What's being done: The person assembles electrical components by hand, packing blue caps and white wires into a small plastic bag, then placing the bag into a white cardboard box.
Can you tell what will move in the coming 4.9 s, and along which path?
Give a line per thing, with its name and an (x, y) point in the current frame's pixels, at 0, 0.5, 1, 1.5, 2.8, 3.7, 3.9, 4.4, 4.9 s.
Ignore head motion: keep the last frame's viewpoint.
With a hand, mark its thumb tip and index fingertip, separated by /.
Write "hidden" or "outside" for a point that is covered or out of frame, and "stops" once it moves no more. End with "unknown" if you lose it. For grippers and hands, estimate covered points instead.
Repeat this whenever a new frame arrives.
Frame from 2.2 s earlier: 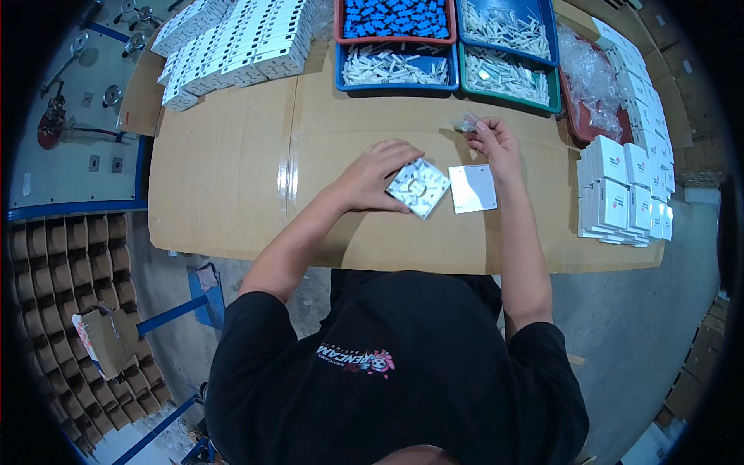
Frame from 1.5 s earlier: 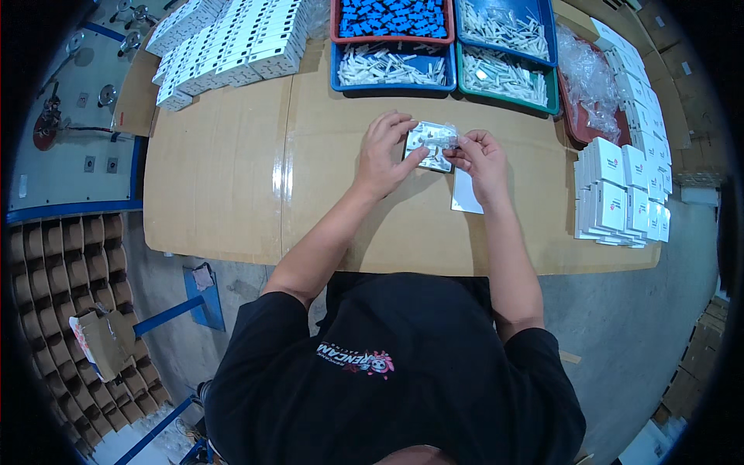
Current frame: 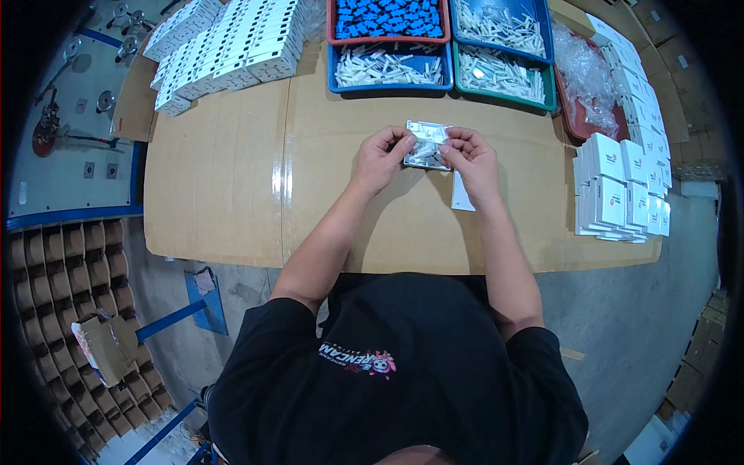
left hand: (411, 140)/(413, 139) (417, 147)/(417, 149) (421, 157)/(420, 155) (424, 156)/(421, 153) (407, 140)/(408, 135) (417, 149)/(422, 141) stops
right hand: (442, 147)/(446, 133) (447, 141)/(452, 133) (448, 141)/(453, 130) (433, 148)/(433, 134) (427, 158)/(433, 138) (438, 155)/(434, 140) (437, 159)/(432, 144) (443, 156)/(436, 145) (437, 155)/(438, 144)

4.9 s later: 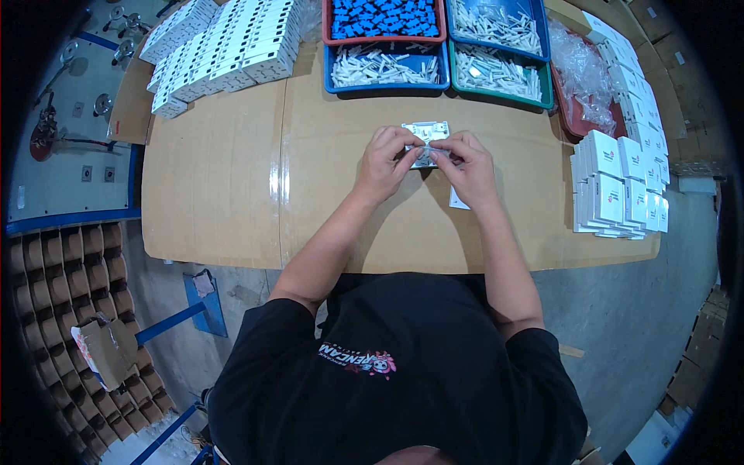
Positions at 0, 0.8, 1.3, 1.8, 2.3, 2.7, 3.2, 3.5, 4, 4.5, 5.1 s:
left hand: (419, 151)/(418, 144) (420, 158)/(422, 145) (420, 156)/(419, 144) (421, 157)/(419, 147) (420, 155)/(421, 145) (414, 144)/(416, 137) (410, 148)/(415, 141) (410, 151)/(417, 143) (413, 165)/(419, 150) (415, 168)/(419, 153) (401, 134)/(394, 120)
right hand: (434, 155)/(435, 143) (438, 150)/(435, 146) (438, 150)/(435, 147) (435, 158)/(432, 147) (440, 146)/(434, 140) (440, 138)/(435, 129) (439, 149)/(434, 139) (438, 151)/(432, 142) (440, 151)/(439, 145) (441, 160)/(439, 151) (443, 127)/(445, 120)

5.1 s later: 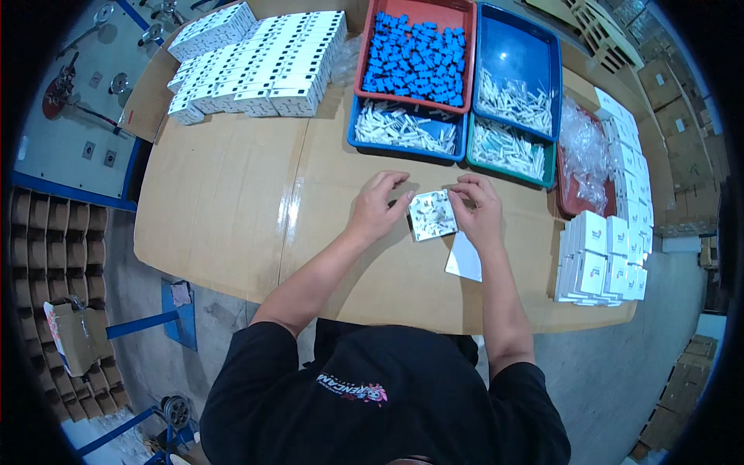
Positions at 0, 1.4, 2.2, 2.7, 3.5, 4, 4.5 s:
small blue plastic connector: hidden (448, 96) (427, 198) stops
left hand: (411, 196)/(407, 180) (419, 191)/(416, 192) (420, 232)/(412, 183) (420, 243)/(417, 180) stops
right hand: (452, 195)/(454, 188) (432, 97)/(445, 87) (430, 209)/(431, 190) (430, 209)/(430, 189) (428, 209)/(427, 192) stops

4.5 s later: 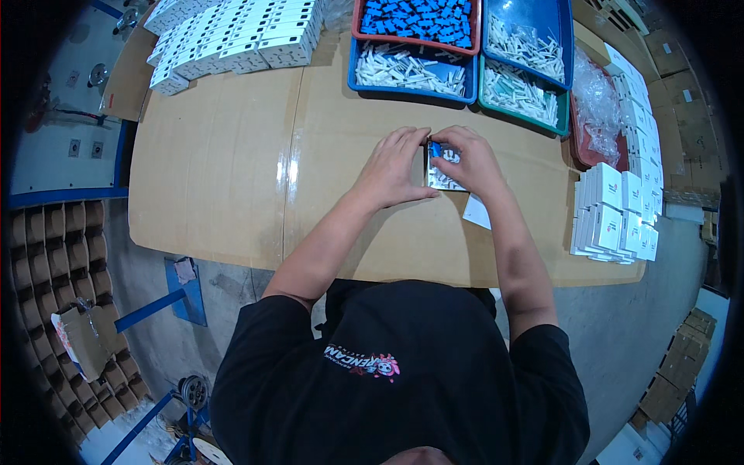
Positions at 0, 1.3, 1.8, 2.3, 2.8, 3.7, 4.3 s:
left hand: (432, 192)/(427, 131) (431, 193)/(432, 148) (430, 191)/(432, 149) (429, 192)/(432, 149) (431, 192)/(436, 156) (428, 189)/(427, 139) (429, 190)/(427, 141)
right hand: (439, 161)/(435, 141) (439, 160)/(435, 142) (445, 148)/(448, 140) (443, 149)/(450, 143) (439, 147)/(449, 146) (441, 159)/(441, 140) (439, 158)/(440, 138)

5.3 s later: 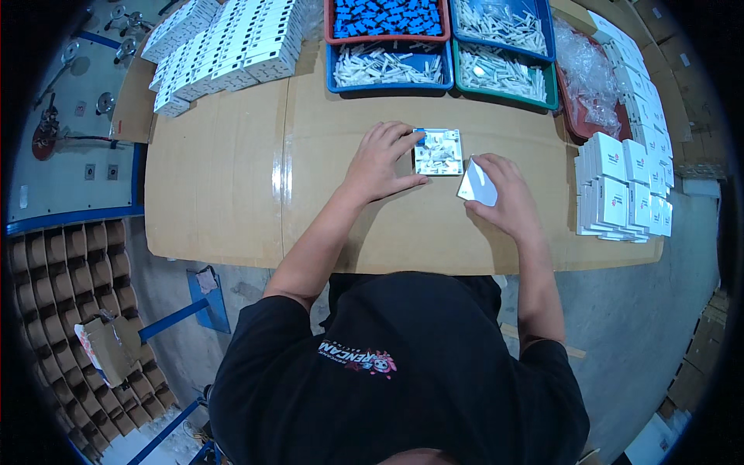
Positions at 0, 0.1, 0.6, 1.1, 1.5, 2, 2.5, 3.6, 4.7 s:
white square lid with logo: (478, 185) (485, 181) (475, 165) (447, 161) (442, 157) (447, 161) (444, 155) (438, 156) (435, 170)
left hand: (423, 179)/(421, 135) (423, 179)/(420, 131) (437, 196)/(436, 143) (437, 192)/(428, 142) (433, 189)/(427, 154) (428, 177)/(423, 167) (417, 171)/(426, 156) (418, 167)/(416, 143) (412, 161)/(409, 161)
right hand: (475, 203)/(479, 160) (481, 199)/(486, 156) (484, 182)/(490, 142) (455, 192)/(472, 158) (447, 185)/(457, 133) (454, 172)/(462, 144) (430, 170)/(460, 129) (459, 148)/(454, 136) (463, 152)/(449, 168)

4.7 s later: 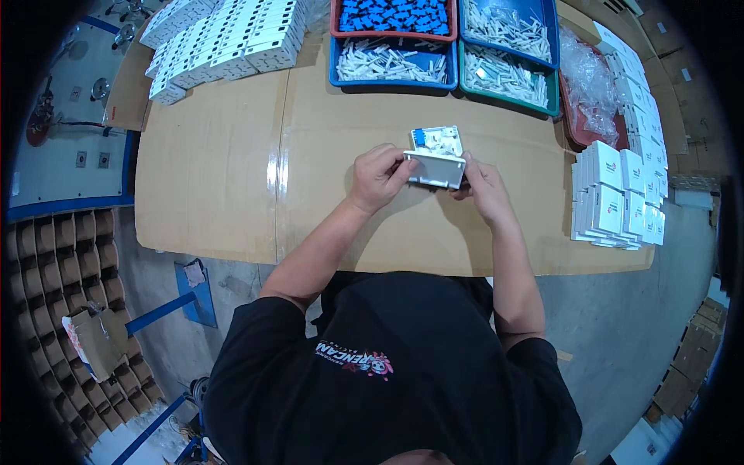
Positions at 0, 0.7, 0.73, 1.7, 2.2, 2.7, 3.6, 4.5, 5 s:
white square lid with logo: (435, 170) (434, 162) (437, 159) (437, 168) (434, 175) (445, 152) (440, 150) stops
left hand: (412, 160)/(408, 159) (413, 155)/(412, 158) (415, 157)/(414, 155) (407, 156)/(417, 147) (408, 163)/(419, 153) (422, 180)/(402, 114) (422, 180)/(412, 125) (425, 181)/(418, 131) (428, 179)/(414, 132)
right hand: (463, 152)/(447, 168) (454, 148)/(452, 151) (457, 146)/(454, 149) (447, 185)/(453, 147) (430, 203)/(439, 160) (449, 181)/(450, 143) (444, 182)/(439, 143) (444, 182)/(441, 143) (444, 170)/(465, 137)

